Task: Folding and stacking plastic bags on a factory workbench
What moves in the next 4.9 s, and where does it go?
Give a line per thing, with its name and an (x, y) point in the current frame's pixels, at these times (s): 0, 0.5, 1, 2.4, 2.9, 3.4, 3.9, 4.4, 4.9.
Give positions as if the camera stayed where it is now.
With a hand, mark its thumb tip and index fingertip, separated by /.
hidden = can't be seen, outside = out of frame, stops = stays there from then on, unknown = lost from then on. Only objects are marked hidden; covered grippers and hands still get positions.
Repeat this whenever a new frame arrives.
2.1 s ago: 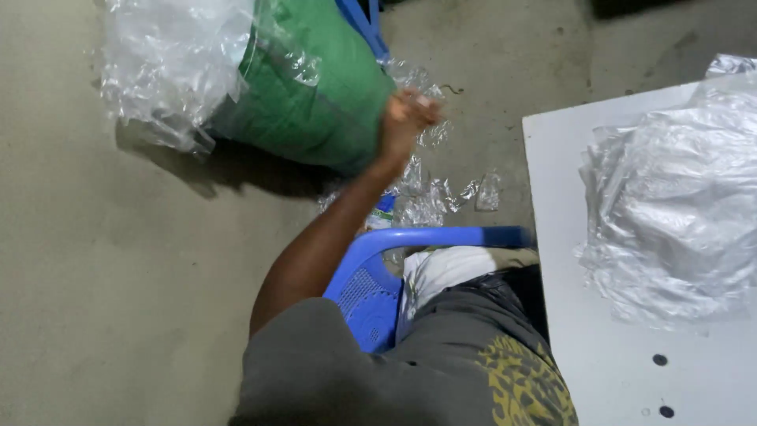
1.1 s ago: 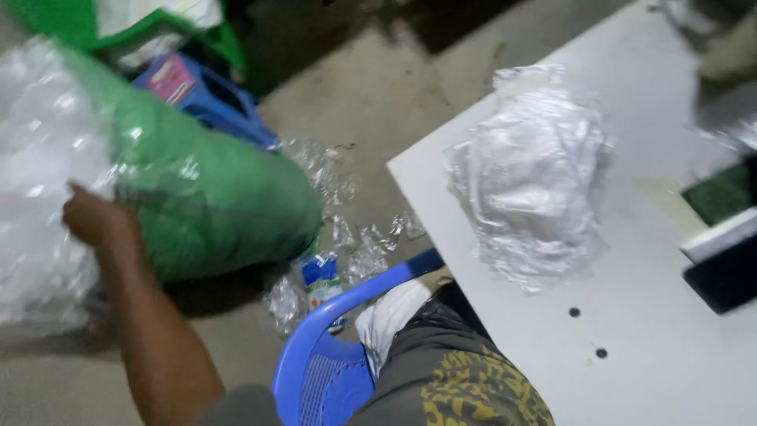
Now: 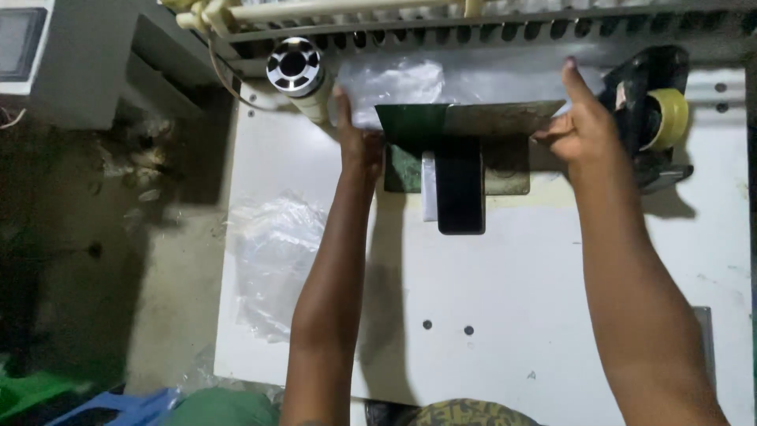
stack of clear plastic bags: (396, 85) (371, 79) (354, 238) (455, 413) (451, 388) (474, 355) (501, 344) (471, 384) (506, 325)
stack of clear plastic bags: (532, 83) (562, 94) (571, 275) (570, 258) stops
clear plastic wrapper bag: hidden hidden hidden hidden hidden hidden (347, 329) (405, 355) (450, 302)
left hand: (344, 95)/(360, 89) (369, 88)/(363, 78) (364, 270)/(347, 242) outside (430, 380)/(425, 381) (438, 361)/(440, 331) (332, 327)/(322, 328) (443, 416)/(448, 381) (477, 379)/(482, 361)
right hand: (568, 72)/(542, 108) (568, 116)/(590, 101) (588, 347)/(574, 298) outside/(477, 386) (485, 397)/(466, 384) (470, 380)/(473, 356) (491, 363)/(494, 340) outside/(456, 378) (509, 365)/(503, 333)

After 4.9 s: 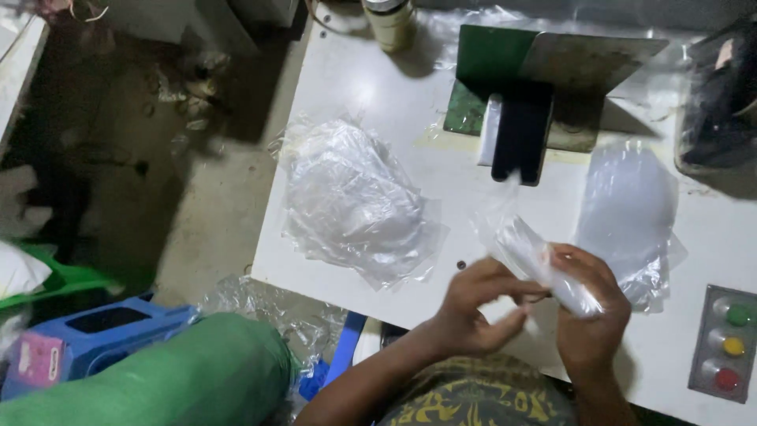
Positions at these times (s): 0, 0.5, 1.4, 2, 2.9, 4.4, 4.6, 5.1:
stack of clear plastic bags: (546, 267) (499, 268) (505, 280) (503, 295) (525, 263) (566, 304) (558, 297) (558, 297)
clear plastic wrapper bag: (503, 225) (499, 268) (505, 280) (505, 288) (525, 263) (566, 304) (558, 297) (558, 297)
left hand: (521, 293)/(530, 276) (549, 333)/(579, 324) (502, 290)/(500, 249) (503, 289)/(503, 251) (517, 254)/(530, 246) (576, 277)/(568, 240) (590, 212)/(568, 196) (643, 228)/(581, 201)
right hand: (547, 298)/(550, 263) (535, 310)/(523, 301) (487, 310)/(499, 263) (523, 284)/(526, 257) (571, 242)/(574, 233) (616, 283)/(658, 268) (641, 219)/(680, 213) (648, 212)/(650, 202)

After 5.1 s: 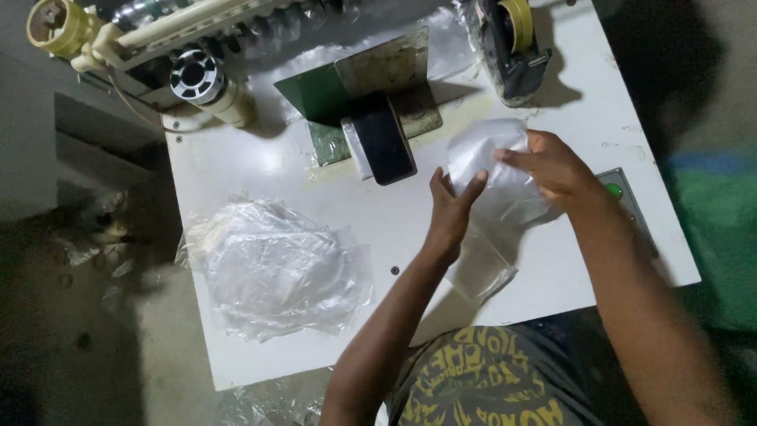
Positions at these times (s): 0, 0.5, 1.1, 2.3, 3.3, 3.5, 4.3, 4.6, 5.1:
stack of clear plastic bags: (499, 172) (482, 375) (454, 338) (459, 263) (478, 270) (483, 264) (507, 251) (502, 249) (499, 238)
clear plastic wrapper bag: hidden hidden hidden (334, 295) (410, 222) (408, 237) (462, 226) (460, 223) (456, 223)
left hand: (486, 173)/(448, 171) (435, 342)/(450, 332) (409, 349)/(417, 328) (339, 316)/(327, 317) (414, 279)/(403, 267) (410, 280)/(410, 281) (452, 279)/(447, 276) (445, 262)/(445, 260) (457, 258)/(449, 260)
right hand: (491, 156)/(492, 146) (516, 359)/(463, 342) (476, 350)/(449, 340) (462, 278)/(438, 255) (501, 275)/(479, 258) (493, 261)/(474, 253) (505, 248)/(503, 242) (494, 263)/(500, 245) (492, 250)/(492, 238)

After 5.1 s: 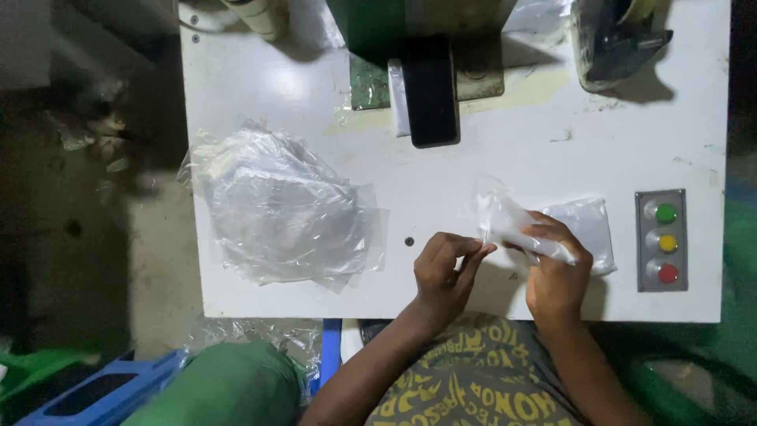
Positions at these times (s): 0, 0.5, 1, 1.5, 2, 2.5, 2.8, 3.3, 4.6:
stack of clear plastic bags: (530, 233) (485, 214) (469, 219) (475, 239) (471, 227) (471, 280) (469, 293) (472, 192) (511, 213)
clear plastic wrapper bag: (497, 211) (480, 209) (469, 219) (475, 239) (471, 227) (471, 280) (469, 293) (472, 192) (511, 213)
left hand: (492, 251)/(483, 251) (496, 257)/(496, 253) (500, 264)/(501, 233) (481, 261)/(460, 211) (455, 249)/(440, 212) (465, 265)/(459, 257) (461, 277)/(468, 248) (444, 210)/(465, 192) (511, 253)/(522, 246)
right hand: (524, 246)/(528, 235) (509, 247)/(507, 242) (513, 231)/(500, 217) (498, 240)/(496, 209) (482, 239)/(487, 198) (476, 262)/(468, 254) (480, 279)/(469, 268) (581, 109)/(639, 44) (526, 251)/(534, 239)

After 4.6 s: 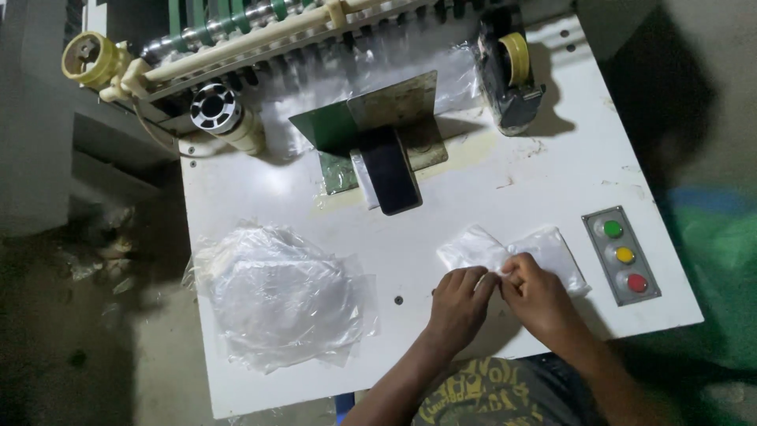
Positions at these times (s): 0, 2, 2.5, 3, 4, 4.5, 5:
stack of clear plastic bags: (313, 101) (313, 101) (313, 101) (300, 92) (435, 276) (461, 265) (464, 345)
stack of clear plastic bags: (444, 69) (444, 69) (444, 69) (426, 62) (508, 194) stops
left hand: (484, 287)/(492, 278) (324, 225)/(324, 208) (262, 135)/(275, 141) (302, 105)/(297, 106) (419, 277)/(408, 246) (428, 301)/(420, 297) (420, 362)/(426, 387)

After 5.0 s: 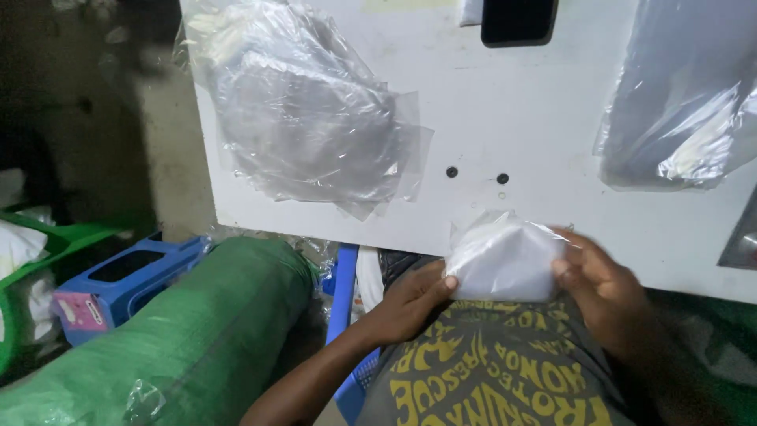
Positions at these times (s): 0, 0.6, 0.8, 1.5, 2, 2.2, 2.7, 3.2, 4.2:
stack of clear plastic bags: (503, 260) (497, 243) (521, 217) (551, 188) (473, 249) (564, 185) (519, 161) (518, 164) (511, 176)
clear plastic wrapper bag: hidden hidden hidden (371, 170) (435, 205) (488, 195) (512, 164) (518, 170) (514, 177)
left hand: (454, 279)/(448, 299) (476, 241)/(465, 246) (491, 216)/(479, 190) (367, 163)/(356, 164) (464, 257)/(471, 223) (458, 217)/(468, 227) (547, 238)/(546, 194) (575, 269)/(624, 247) (502, 192)/(501, 139)
right hand: (552, 268)/(544, 250) (549, 241)/(511, 232) (536, 220)/(533, 210) (542, 208)/(549, 180) (478, 270)/(457, 229) (554, 217)/(550, 193) (532, 204)/(547, 168) (544, 197)/(534, 206) (513, 193)/(526, 137)

